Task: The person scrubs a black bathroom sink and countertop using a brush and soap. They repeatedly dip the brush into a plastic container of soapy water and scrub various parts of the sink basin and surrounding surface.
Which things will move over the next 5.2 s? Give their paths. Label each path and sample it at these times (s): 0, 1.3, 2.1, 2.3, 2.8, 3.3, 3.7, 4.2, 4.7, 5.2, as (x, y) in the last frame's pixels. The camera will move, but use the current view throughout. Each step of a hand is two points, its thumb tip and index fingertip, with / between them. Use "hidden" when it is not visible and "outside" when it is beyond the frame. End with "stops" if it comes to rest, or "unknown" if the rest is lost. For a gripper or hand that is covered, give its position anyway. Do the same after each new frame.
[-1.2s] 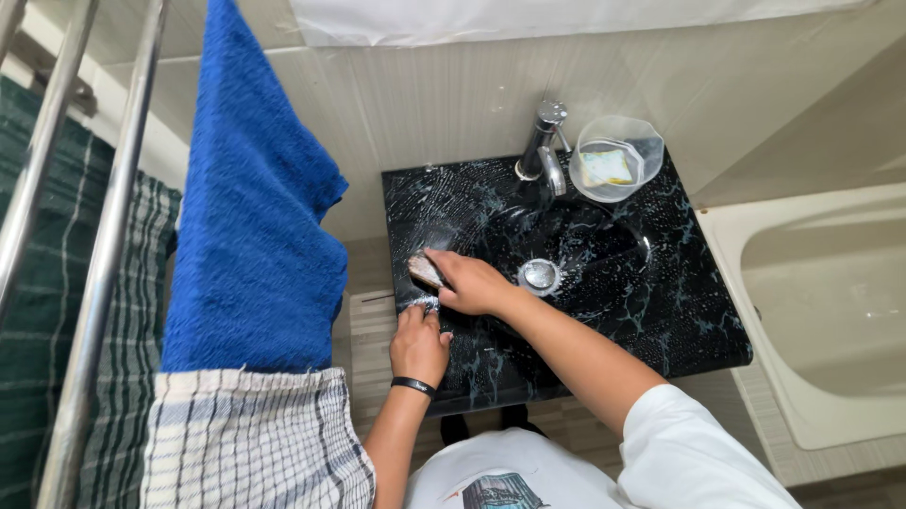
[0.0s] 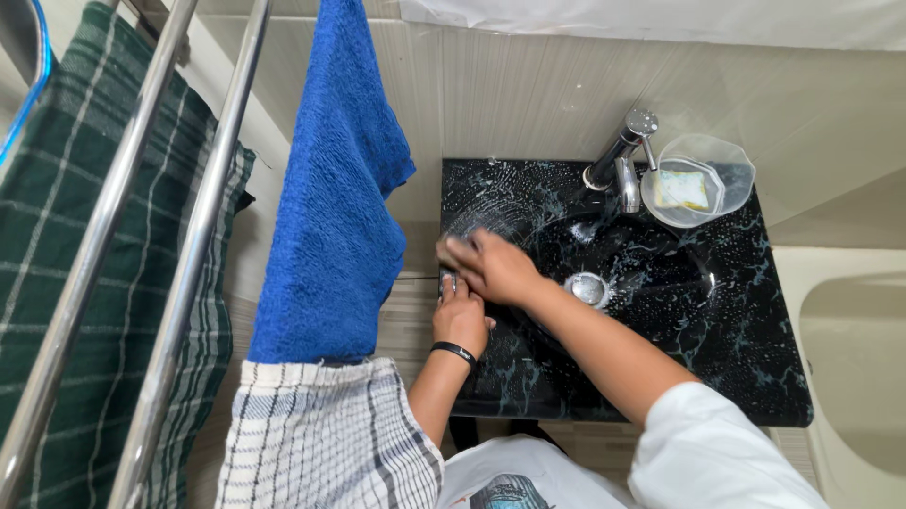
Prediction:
small wooden scrub brush: (454, 252) (539, 195) (462, 200) (559, 197) (613, 233) (559, 311) (612, 300) (515, 326) (440, 338) (679, 366)
left hand: (493, 323)/(475, 293) (501, 304)/(481, 260) (494, 314)/(474, 271) (492, 313)/(472, 272) (497, 315)/(476, 271) (492, 312)/(473, 268) (495, 308)/(476, 264) (463, 297)/(468, 283) (415, 335)/(416, 310) (566, 402)/(552, 353)
right hand: (470, 271)/(456, 238) (540, 222)/(546, 185) (463, 225)/(462, 198) (546, 218)/(565, 182) (611, 245)/(632, 233) (566, 327)/(550, 295) (614, 308)/(611, 303) (515, 351)/(504, 316) (454, 365)/(430, 340) (659, 387)/(659, 358)

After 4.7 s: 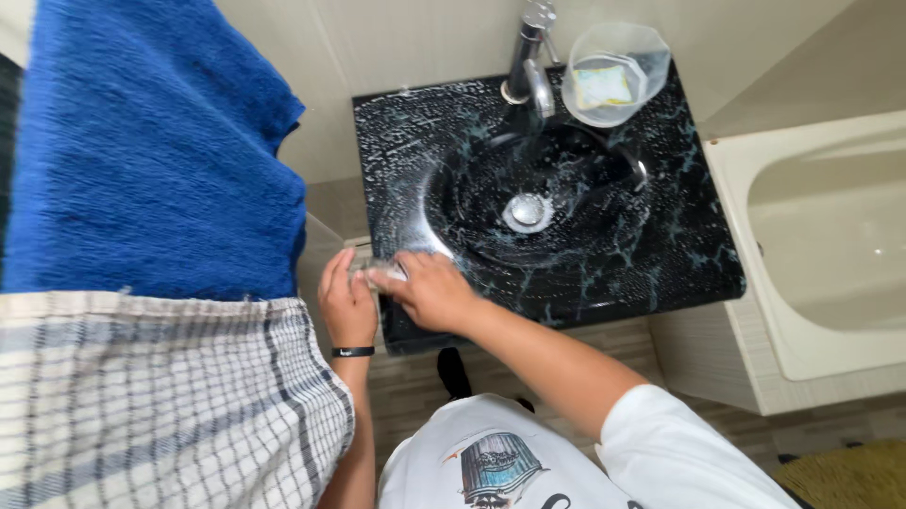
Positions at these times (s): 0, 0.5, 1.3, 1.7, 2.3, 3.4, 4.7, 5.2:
small wooden scrub brush: (379, 271) (621, 253) (682, 252) (645, 194) (644, 152) (542, 240) (499, 130) (555, 142)
left hand: (357, 274)/(352, 250) (523, 313)/(502, 269) (619, 303)/(615, 246) (631, 306)/(629, 244) (640, 283)/(624, 225) (566, 278)/(528, 258) (532, 266)/(478, 231) (530, 264)/(480, 234)
right hand: (401, 295)/(368, 275) (606, 278)/(600, 249) (681, 282)/(690, 245) (647, 218)/(649, 184) (649, 183)/(638, 157) (549, 242)/(527, 236) (499, 147)/(488, 116) (573, 161)/(537, 143)

